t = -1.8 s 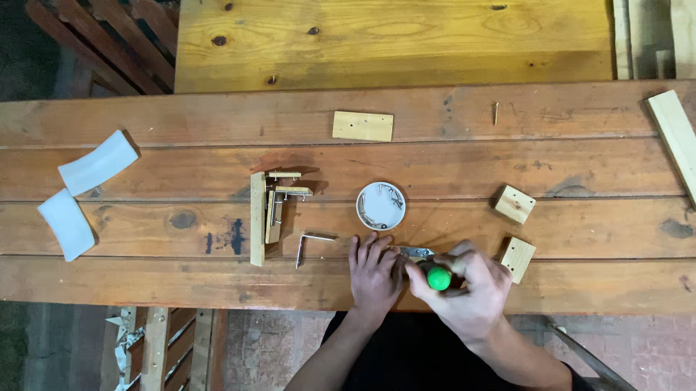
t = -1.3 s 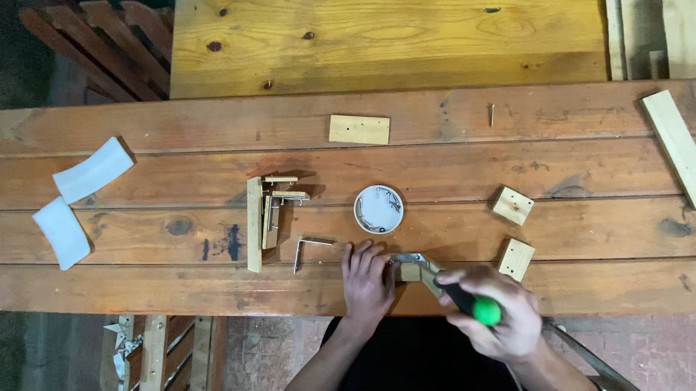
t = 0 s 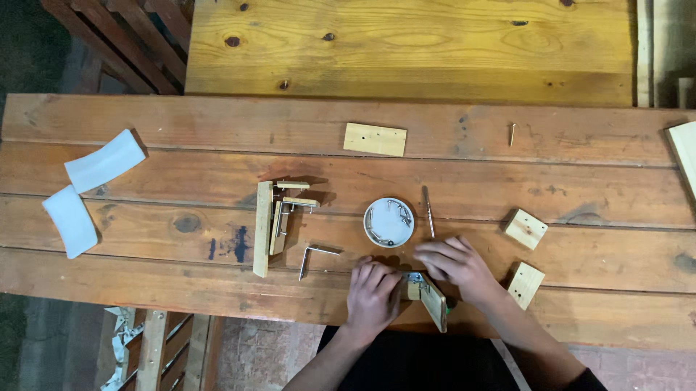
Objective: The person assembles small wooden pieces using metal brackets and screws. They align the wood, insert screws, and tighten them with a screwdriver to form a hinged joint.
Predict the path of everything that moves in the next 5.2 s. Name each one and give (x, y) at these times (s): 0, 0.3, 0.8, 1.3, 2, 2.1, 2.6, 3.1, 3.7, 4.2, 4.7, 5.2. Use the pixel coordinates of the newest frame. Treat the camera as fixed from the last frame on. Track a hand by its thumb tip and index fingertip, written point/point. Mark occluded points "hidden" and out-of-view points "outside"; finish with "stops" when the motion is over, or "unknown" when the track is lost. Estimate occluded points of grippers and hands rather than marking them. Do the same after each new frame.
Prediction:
round white dish of screws: (388, 222) (396, 230) (395, 238) stops
right hand: (427, 263)/(417, 260) (420, 255)/(405, 255) (408, 255)/(409, 244) (408, 253)/(410, 251) (409, 278)/(408, 278) (410, 278)/(409, 280) (411, 281)/(414, 281) (413, 281)/(411, 280) (410, 283)/(414, 280) (445, 322)/(429, 275) (420, 317)/(426, 279) (418, 316)/(421, 283)

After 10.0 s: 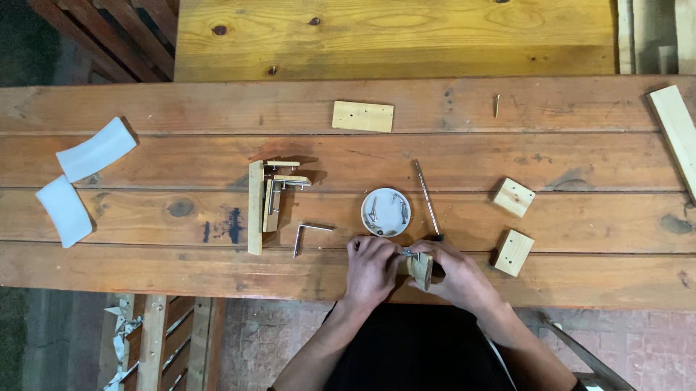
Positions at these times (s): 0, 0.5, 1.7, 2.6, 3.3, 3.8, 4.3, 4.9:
green and black screwdriver: (438, 232) (438, 232) (424, 238) (459, 269) (437, 267) (437, 265) (436, 262) (427, 267)
right hand: (413, 285)/(412, 252) (412, 286)/(410, 252) (441, 280)/(427, 261) (461, 290)/(471, 262) (426, 290)/(449, 263) (426, 283)/(449, 257) (424, 279)/(450, 252) (430, 286)/(432, 262)

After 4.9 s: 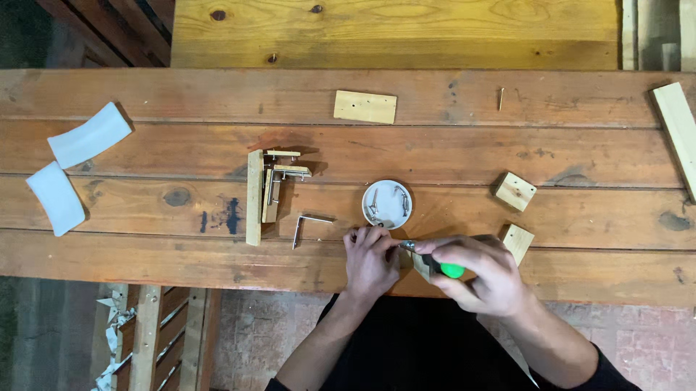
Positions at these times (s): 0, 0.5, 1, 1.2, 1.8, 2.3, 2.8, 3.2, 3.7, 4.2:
right hand: (433, 280)/(436, 255) (414, 296)/(429, 260) (427, 295)/(424, 268) (418, 295)/(425, 258) (446, 294)/(420, 270) (427, 296)/(454, 264) (434, 291)/(419, 278) (424, 297)/(418, 285) (447, 288)/(422, 262) (433, 290)/(436, 258)

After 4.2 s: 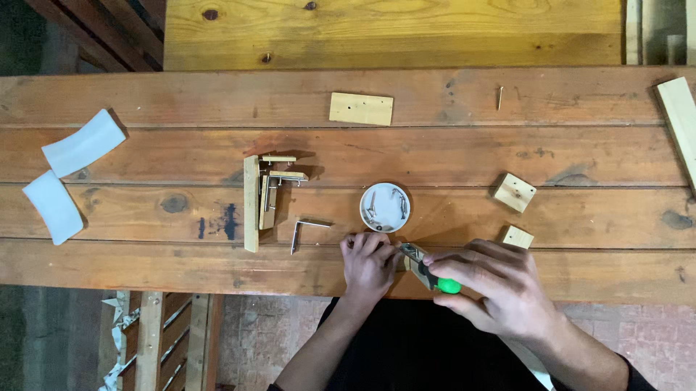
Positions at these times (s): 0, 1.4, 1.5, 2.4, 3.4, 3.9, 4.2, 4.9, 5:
green and black screwdriver: (427, 270) (431, 268) (429, 270) (440, 266) (436, 259) (440, 266) (440, 268) (465, 283) (475, 257)
right hand: (431, 301)/(433, 269) (449, 307)/(449, 298) (441, 305)/(439, 297) (461, 297)/(448, 278) (453, 265)/(451, 266) (449, 284)/(446, 269) (442, 288)/(444, 271) (474, 325)/(479, 298) (490, 312)/(499, 295)

